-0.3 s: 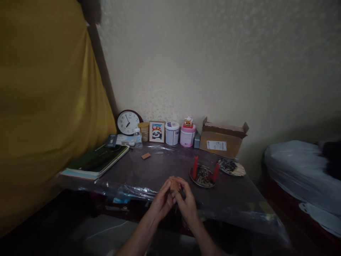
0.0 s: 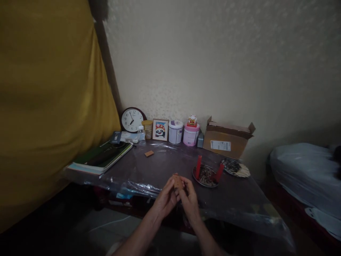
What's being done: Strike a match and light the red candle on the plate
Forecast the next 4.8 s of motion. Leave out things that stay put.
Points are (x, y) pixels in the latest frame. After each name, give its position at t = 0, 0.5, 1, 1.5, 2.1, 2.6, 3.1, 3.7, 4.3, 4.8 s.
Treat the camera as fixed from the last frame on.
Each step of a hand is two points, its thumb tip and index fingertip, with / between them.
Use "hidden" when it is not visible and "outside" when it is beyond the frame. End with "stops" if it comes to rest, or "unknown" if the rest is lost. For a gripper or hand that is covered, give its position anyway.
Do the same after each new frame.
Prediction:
small brown matchbox: (178, 183) (175, 185) (180, 192) (179, 196) (180, 196) (178, 192) (179, 189) (176, 184) (177, 183) (179, 182)
left hand: (175, 180)/(177, 175) (172, 182)/(178, 179) (176, 187)/(184, 186) (176, 188)/(184, 190) (177, 191)/(183, 185) (174, 187)/(180, 180) (175, 186)/(178, 177) (173, 181)/(173, 174) (173, 179)/(175, 177) (177, 183)/(177, 175)
right hand: (180, 187)/(180, 179) (184, 185)/(182, 180) (187, 184)/(187, 187) (187, 189)/(185, 192) (188, 191)/(186, 195) (194, 186)/(190, 185) (188, 186)/(190, 188) (184, 188)/(184, 191) (184, 188)/(184, 191) (186, 186)/(186, 188)

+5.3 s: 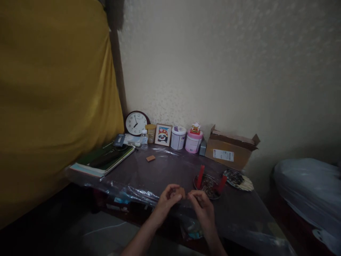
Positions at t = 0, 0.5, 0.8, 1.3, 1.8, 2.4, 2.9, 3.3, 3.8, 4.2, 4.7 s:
small brown matchbox: (181, 193) (186, 194) (184, 198) (190, 203) (188, 208) (188, 211) (188, 211) (187, 210) (186, 210) (186, 208) (183, 209)
wooden matchstick: hidden (198, 190) (198, 190) (194, 200) (192, 204) (192, 208) (192, 207) (190, 205) (190, 206) (195, 205) (201, 199)
left hand: (180, 195)/(179, 186) (183, 198)/(183, 191) (180, 201)/(181, 195) (186, 206)/(186, 200) (184, 214)/(185, 203) (184, 221)/(184, 206) (183, 221)/(183, 207) (182, 216)/(182, 207) (180, 215)/(181, 207) stops
right hand: (190, 195)/(191, 195) (203, 190)/(201, 188) (204, 189)/(200, 190) (200, 205)/(196, 202) (199, 214)/(194, 209) (200, 218)/(195, 211) (199, 218)/(194, 213) (198, 216)/(193, 210) (199, 215)/(194, 211) (203, 215)/(199, 211) (207, 204)/(204, 201)

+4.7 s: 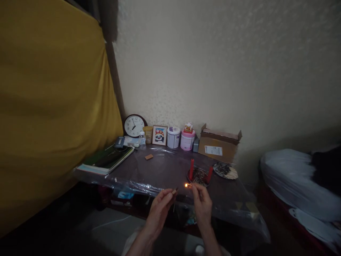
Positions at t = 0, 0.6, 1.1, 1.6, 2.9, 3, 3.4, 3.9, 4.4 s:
small brown matchbox: (174, 191) (166, 192) (162, 193) (163, 194) (163, 195) (163, 195) (163, 195) (165, 191) (168, 180)
wooden matchstick: (189, 185) (191, 182) (196, 180) (198, 179) (197, 177) (197, 177) (197, 177) (196, 173) (194, 172)
left hand: (171, 195)/(173, 191) (162, 194)/(164, 191) (159, 196)/(161, 192) (161, 196)/(163, 193) (160, 197)/(163, 194) (160, 197)/(163, 194) (161, 198)/(162, 195) (162, 193)/(164, 190) (166, 181)/(167, 180)
right hand: (194, 189)/(192, 187) (198, 185)/(196, 184) (202, 183)/(200, 182) (203, 182)/(201, 181) (203, 180)/(203, 179) (203, 180)/(203, 179) (203, 180)/(201, 179) (201, 176)/(201, 175) (199, 174)/(199, 173)

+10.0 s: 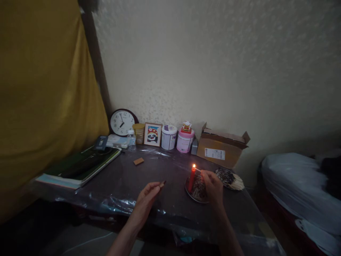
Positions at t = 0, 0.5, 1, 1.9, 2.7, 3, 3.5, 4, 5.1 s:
small brown matchbox: (162, 184) (162, 185) (162, 185) (153, 182) (160, 182) (162, 183) (164, 182) (164, 186) (170, 206)
wooden matchstick: (198, 169) (198, 170) (199, 169) (189, 194) (249, 188) (244, 183) (239, 178) hidden hidden
left hand: (159, 188)/(160, 184) (159, 187)/(161, 184) (158, 188)/(160, 184) (149, 185)/(151, 182) (158, 184)/(159, 181) (160, 185)/(161, 182) (161, 185)/(162, 181) (162, 188)/(162, 183) (171, 212)/(171, 201)
right hand: (203, 172)/(200, 174) (203, 172)/(201, 174) (204, 171)/(202, 174) (194, 194)/(194, 201) (253, 190)/(253, 190) (250, 186)/(249, 187) (243, 179)/(241, 180) (251, 179)/(248, 178) (176, 213)/(176, 204)

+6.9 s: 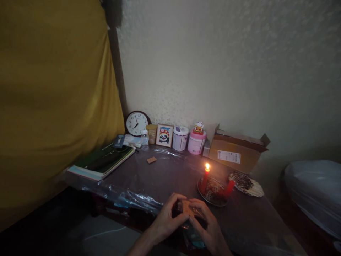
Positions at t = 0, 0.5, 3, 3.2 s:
small brown matchbox: (186, 208) (187, 204) (179, 203) (179, 201)
left hand: (188, 216)/(188, 202) (180, 201)/(187, 200) unknown
right hand: (191, 216)/(189, 207) (190, 213)/(189, 203) (182, 211)/(182, 200) (181, 208)/(181, 199)

